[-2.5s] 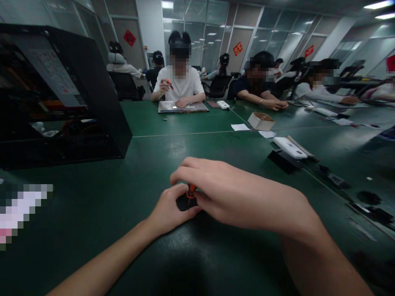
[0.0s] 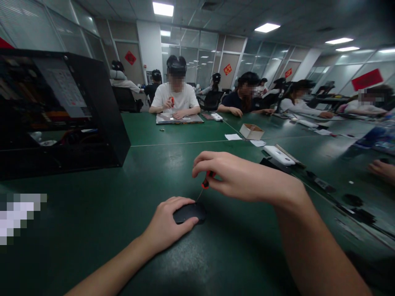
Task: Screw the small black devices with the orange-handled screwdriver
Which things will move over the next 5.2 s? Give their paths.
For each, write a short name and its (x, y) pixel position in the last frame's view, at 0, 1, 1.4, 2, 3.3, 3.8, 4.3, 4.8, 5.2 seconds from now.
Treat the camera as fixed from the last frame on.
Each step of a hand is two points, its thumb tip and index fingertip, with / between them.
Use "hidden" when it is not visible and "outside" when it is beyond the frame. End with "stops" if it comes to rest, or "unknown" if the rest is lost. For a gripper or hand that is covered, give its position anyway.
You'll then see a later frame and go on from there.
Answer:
orange-handled screwdriver: (207, 179) (238, 196) (236, 197) (224, 197) (207, 198) (205, 198) (202, 201) stops
right hand: (207, 180)/(196, 182) (238, 177)/(247, 194) (235, 178)/(244, 194) (220, 180)/(226, 192) (205, 201)/(211, 197) (207, 204)/(211, 196) (205, 201)/(200, 195) (209, 202)/(200, 197) (211, 200)/(205, 198)

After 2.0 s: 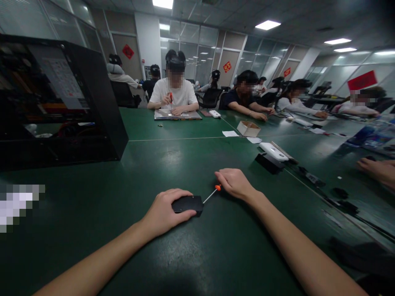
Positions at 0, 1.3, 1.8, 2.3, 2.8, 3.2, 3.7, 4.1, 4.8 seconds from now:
orange-handled screwdriver: (219, 187) (203, 188) (202, 188) (198, 189) (197, 190) (199, 191) (195, 190) stops
right hand: (216, 173)/(221, 185) (201, 192)/(207, 189) (203, 195)/(207, 189) (201, 193)/(197, 187) (204, 193)/(196, 189) (207, 192)/(201, 190) (202, 194)/(194, 190) stops

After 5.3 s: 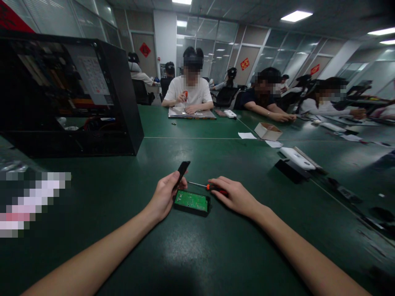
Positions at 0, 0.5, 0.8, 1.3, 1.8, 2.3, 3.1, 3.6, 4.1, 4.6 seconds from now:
orange-handled screwdriver: (212, 188) (204, 214) (204, 214) (204, 214) (204, 214) (204, 214) (204, 214) (204, 214) (204, 214) (204, 222)
black device body with circuit board: (192, 202) (187, 209) (249, 166) (312, 183) (325, 207) stops
black device cover: (181, 175) (183, 175) (194, 182) (195, 192) (196, 194) (196, 197) (321, 195) (316, 195) (317, 194) (324, 201)
left hand: (181, 172)/(187, 174) (183, 172)/(189, 175) (195, 185)/(197, 180) (202, 198)/(203, 187) (198, 197)/(202, 183) (200, 193)/(202, 186) (199, 196)/(203, 197) (199, 197)/(203, 198) (197, 196)/(203, 198) (198, 213)/(208, 208)
right hand: (214, 193)/(207, 185) (189, 222)/(183, 200) (248, 174)/(249, 156) (295, 177)/(301, 175) (213, 201)/(200, 191) (214, 201)/(204, 192) (318, 196)/(314, 186) (317, 195)/(315, 187) (316, 198)/(316, 187) (317, 199)/(315, 187)

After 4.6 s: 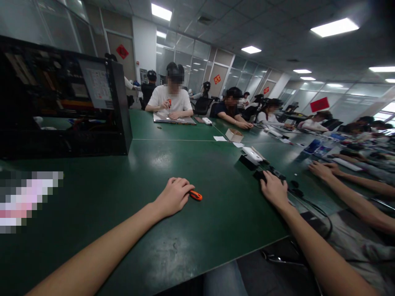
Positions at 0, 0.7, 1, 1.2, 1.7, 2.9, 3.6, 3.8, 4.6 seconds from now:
orange-handled screwdriver: (194, 195) (186, 164) (186, 164) (188, 164) (195, 165) (199, 150) (197, 150) (196, 150) (193, 152)
black device body with circuit board: (248, 164) (208, 161) (181, 184) (185, 183) (185, 183) (184, 185) stops
black device cover: (249, 160) (207, 158) (181, 181) (185, 180) (184, 179) (183, 181) stops
left hand: (187, 194)/(195, 190) (179, 173)/(182, 168) (177, 171)/(182, 166) (180, 173)/(185, 166) (185, 179)/(188, 171) (187, 184)/(188, 178) (188, 184)/(189, 178) (188, 184)/(189, 178) (175, 177)/(177, 168)
right hand: (262, 178)/(262, 171) (212, 165)/(210, 159) (184, 190)/(177, 178) (191, 179)/(190, 172) (200, 164)/(197, 163) (193, 153)/(192, 152) (189, 146)/(191, 146) (189, 146)/(191, 146) (186, 150)/(187, 147)

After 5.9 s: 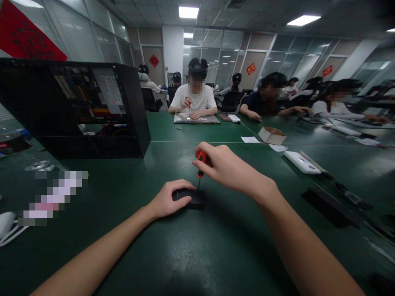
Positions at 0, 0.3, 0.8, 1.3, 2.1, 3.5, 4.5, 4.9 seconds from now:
orange-handled screwdriver: (201, 166) (203, 166) (208, 168) (198, 172) (187, 177) (230, 182) (217, 186) (226, 188)
left hand: (192, 198)/(197, 189) (195, 205)/(200, 192) (197, 205)/(201, 191) (197, 205)/(199, 193) (198, 206)/(198, 195) (200, 205)/(199, 191) (199, 204)/(199, 191) (200, 201)/(198, 191)
right hand: (194, 163)/(195, 158) (196, 162)/(197, 158) (209, 170)/(205, 171) (205, 179)/(197, 180) (200, 183)/(195, 183) (234, 186)/(233, 191) (212, 176)/(221, 184) (224, 179)/(233, 190)

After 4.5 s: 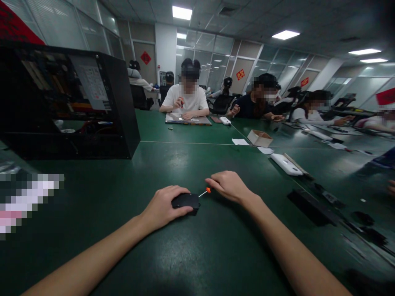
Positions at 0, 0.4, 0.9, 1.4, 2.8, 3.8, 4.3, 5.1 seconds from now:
orange-handled screwdriver: (210, 190) (219, 192) (203, 194) (201, 192) (191, 219) stops
black device body with circuit board: (186, 205) (185, 204) (186, 203) (186, 204) (265, 163) (274, 178) stops
black device cover: (186, 200) (185, 199) (185, 198) (185, 199) (185, 183) (187, 198) (276, 159) (283, 173)
left hand: (191, 209)/(190, 195) (191, 205)/(190, 194) (191, 206)/(191, 193) (191, 210)/(191, 194) (184, 190)/(187, 182) (191, 207)/(193, 188) (188, 200)/(191, 185) (187, 198)/(192, 194)
right hand: (204, 179)/(213, 187) (216, 181)/(225, 192) (202, 191)/(210, 195) (200, 197)/(201, 193) (264, 166)/(269, 156) (192, 209)/(182, 199) (271, 164)/(271, 160) (282, 174)/(282, 173)

